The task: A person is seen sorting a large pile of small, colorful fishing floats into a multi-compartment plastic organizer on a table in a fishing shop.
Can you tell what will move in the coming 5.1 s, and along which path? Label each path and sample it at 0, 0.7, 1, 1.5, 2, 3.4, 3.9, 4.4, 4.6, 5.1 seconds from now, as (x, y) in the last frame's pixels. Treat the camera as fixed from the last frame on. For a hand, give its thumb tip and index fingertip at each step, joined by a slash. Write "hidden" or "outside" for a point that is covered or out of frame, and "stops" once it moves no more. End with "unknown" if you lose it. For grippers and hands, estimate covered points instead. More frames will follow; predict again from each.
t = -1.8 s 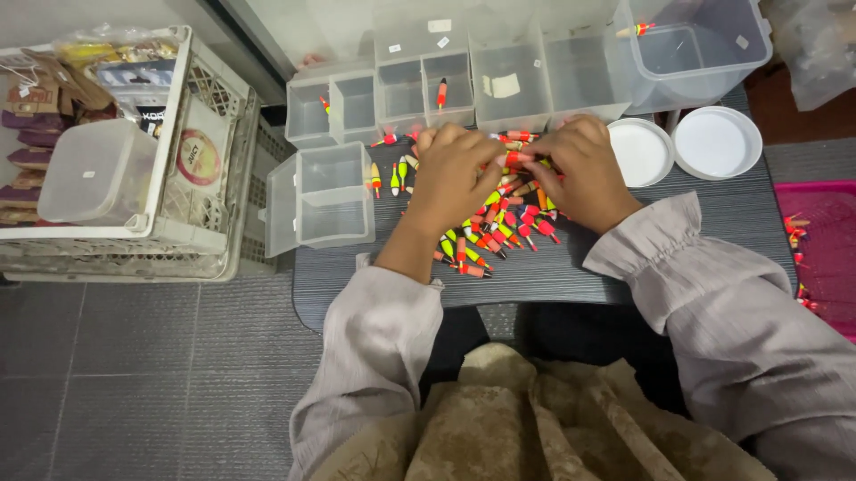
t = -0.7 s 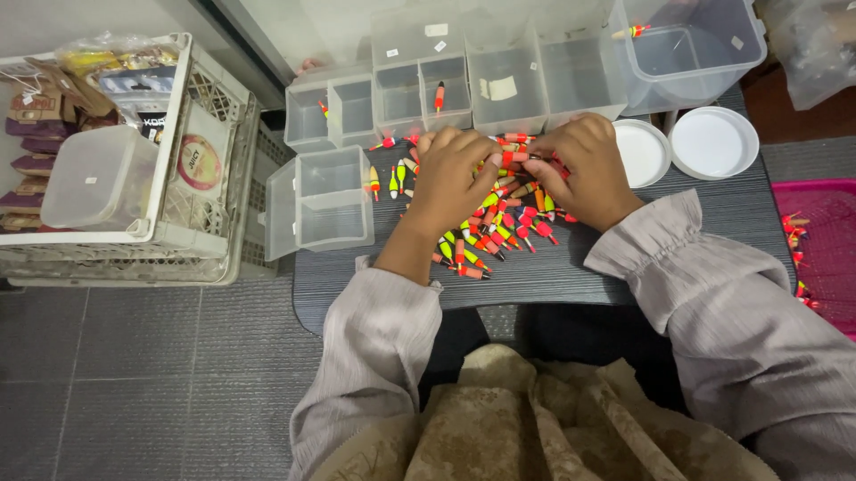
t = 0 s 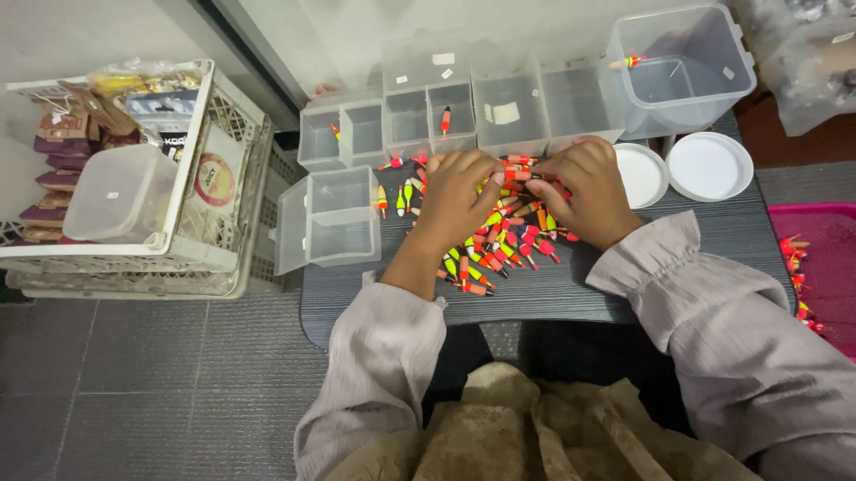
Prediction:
red and salmon float with black tip: (516, 176) (518, 176) (518, 175) (520, 175) (519, 174) (522, 175) (440, 121) (471, 130) stops
left hand: (500, 178)/(503, 176) (501, 178)/(505, 175) (501, 179)/(506, 175) (501, 178)/(506, 176) (501, 178)/(505, 175) (504, 180)/(509, 174) (442, 139)/(442, 137) (477, 161)/(477, 138) (506, 187)/(510, 166) (506, 180)/(504, 179)
right hand: (528, 185)/(534, 165) (529, 182)/(536, 168) (528, 184)/(536, 167) (528, 184)/(537, 168) (528, 184)/(536, 164) (530, 181)/(535, 167) (531, 177)/(539, 168) (527, 196)/(536, 184) (527, 195)/(536, 183) (520, 184)/(521, 167)

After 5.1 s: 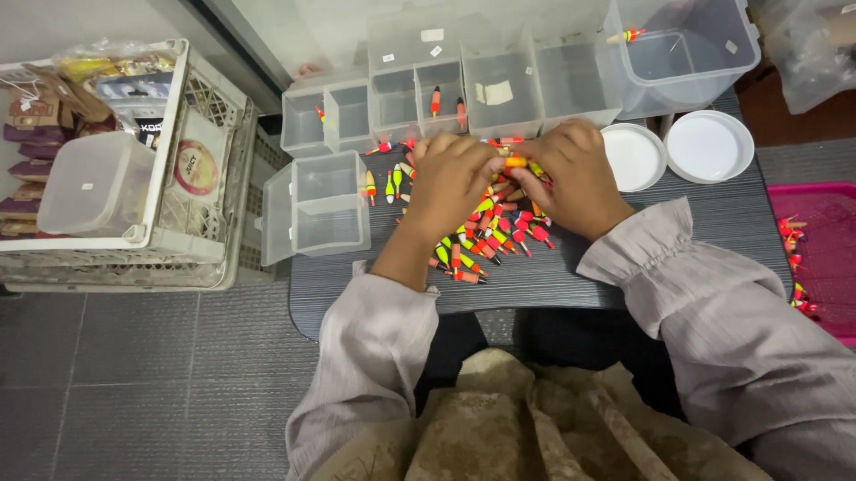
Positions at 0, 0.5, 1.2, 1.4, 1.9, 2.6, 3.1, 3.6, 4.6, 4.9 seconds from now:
orange float with black tip: (515, 162) (513, 157) (510, 158) (511, 157) (511, 158) (515, 158) (718, 152) (715, 173) stops
right hand: (514, 169)/(515, 151) (525, 162)/(524, 151) (526, 160)/(525, 152) (527, 160)/(526, 151) (528, 159)/(527, 151) (534, 157)/(535, 150) (760, 151)/(757, 141) (537, 208)/(555, 197) (521, 169)/(522, 157) (522, 171)/(524, 153)

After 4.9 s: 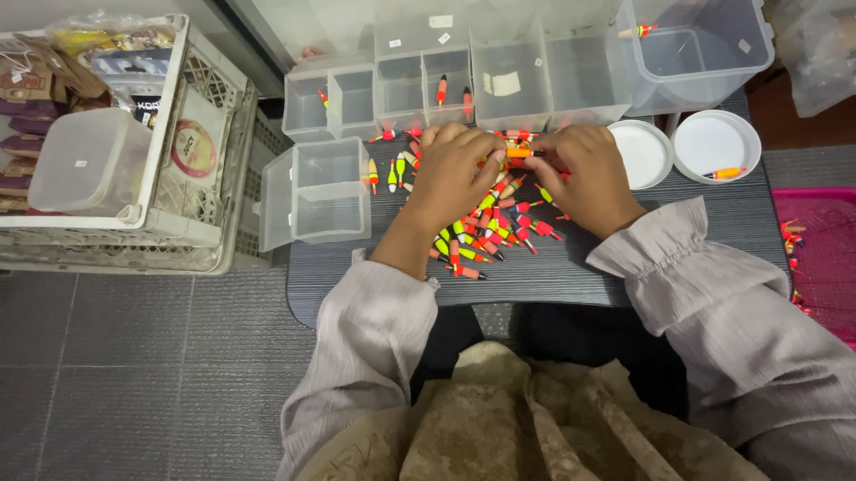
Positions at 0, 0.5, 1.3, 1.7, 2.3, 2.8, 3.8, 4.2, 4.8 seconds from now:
orange float with black tip: (519, 152) (520, 152) (518, 151) (518, 152) (518, 151) (520, 150) (604, 113) (721, 162) (721, 162)
right hand: (530, 163)/(533, 145) (535, 159)/(536, 146) (534, 160)/(538, 145) (535, 160)/(536, 144) (534, 160)/(538, 144) (531, 163)/(538, 143) (621, 123)/(628, 117) (741, 126)/(750, 125) (533, 181)/(536, 163)

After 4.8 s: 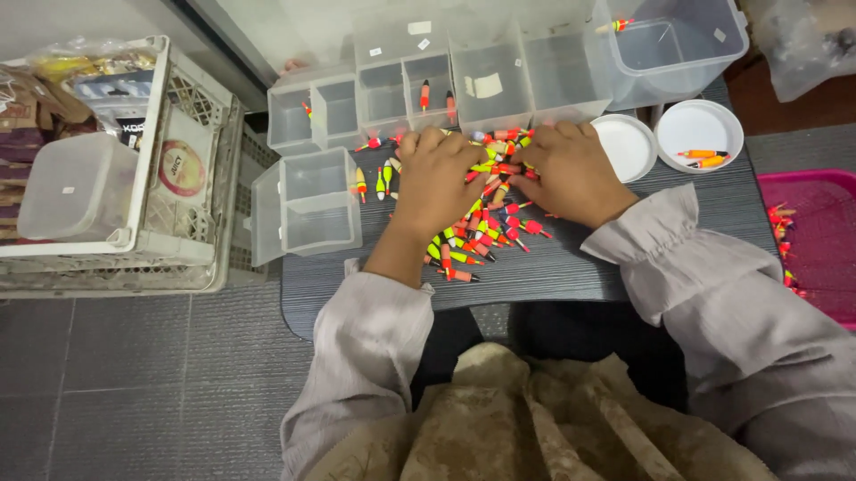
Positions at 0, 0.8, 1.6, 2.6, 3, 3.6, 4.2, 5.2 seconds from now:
red and salmon float with black tip: hidden (501, 156) (504, 156) (505, 154) (504, 155) (502, 154) (431, 107) (431, 107)
left hand: (485, 178)/(483, 161) (483, 164)/(486, 157) (485, 161)/(488, 155) (485, 161)/(488, 156) (485, 160)/(489, 155) (484, 159)/(488, 153) (421, 122)/(418, 104) (479, 170)/(479, 165)
right hand: (519, 181)/(522, 164) (513, 161)/(517, 144) (512, 167)/(516, 147) (512, 165)/(516, 145) (512, 164)/(518, 144) (515, 160)/(519, 147) (500, 195)/(504, 177) (506, 170)/(507, 149)

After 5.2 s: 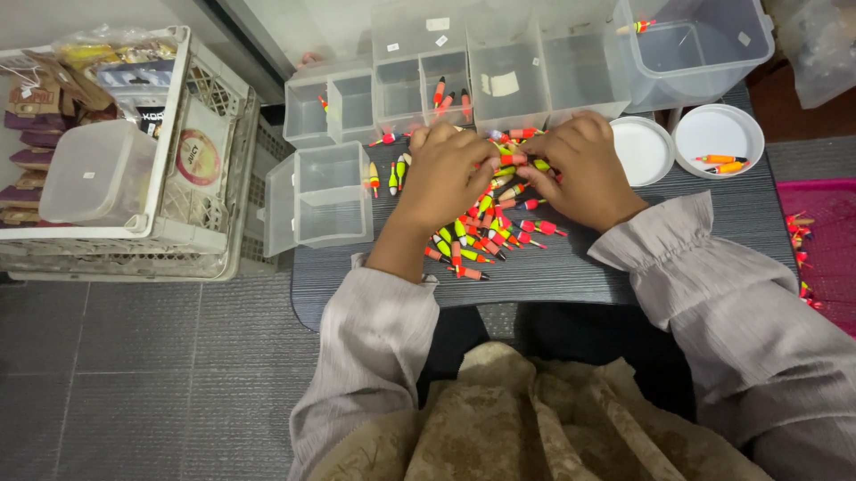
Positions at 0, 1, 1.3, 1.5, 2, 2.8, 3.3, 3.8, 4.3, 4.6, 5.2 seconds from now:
red and salmon float with black tip: (512, 160) (517, 159) (517, 156) (517, 156) (517, 154) (519, 157) (519, 158) (519, 154) (517, 150) (443, 92) (444, 90)
left hand: (493, 167)/(493, 162) (499, 165)/(504, 157) (498, 163)/(501, 157) (498, 163)/(502, 156) (499, 161)/(502, 156) (500, 162)/(504, 156) (499, 164)/(505, 156) (502, 162)/(505, 156) (493, 156)/(499, 149) (433, 119)/(434, 101) (498, 175)/(497, 162)
right hand: (520, 168)/(522, 148) (524, 165)/(531, 148) (527, 163)/(533, 145) (525, 164)/(533, 144) (525, 162)/(535, 144) (527, 161)/(537, 149) (529, 158)/(537, 148) (531, 156)/(539, 147) (528, 159)/(537, 147) (511, 202)/(520, 187) (520, 175)/(525, 161)

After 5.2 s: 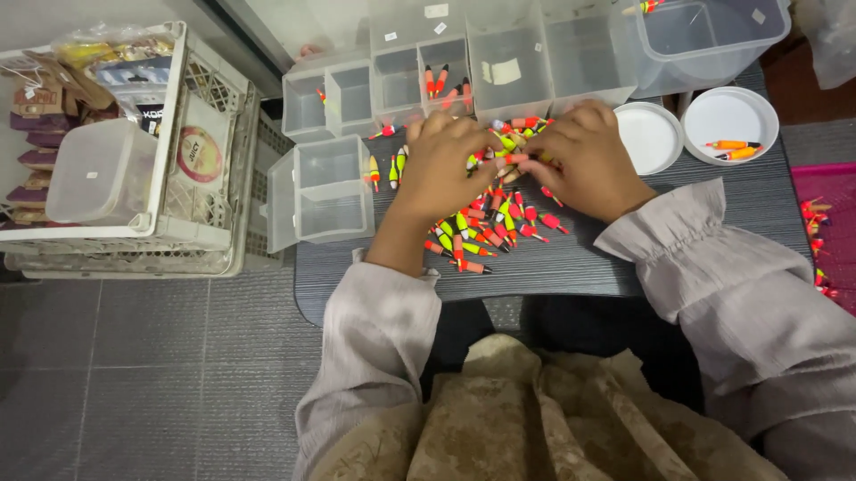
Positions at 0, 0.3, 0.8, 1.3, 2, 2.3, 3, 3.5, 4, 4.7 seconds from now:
left hand: (498, 166)/(498, 153) (497, 158)/(499, 154) (496, 156)/(498, 150) (497, 156)/(500, 150) (499, 156)/(501, 151) (499, 155)/(501, 146) stops
right hand: (522, 166)/(527, 151) (524, 156)/(527, 141) (525, 155)/(532, 136) stops

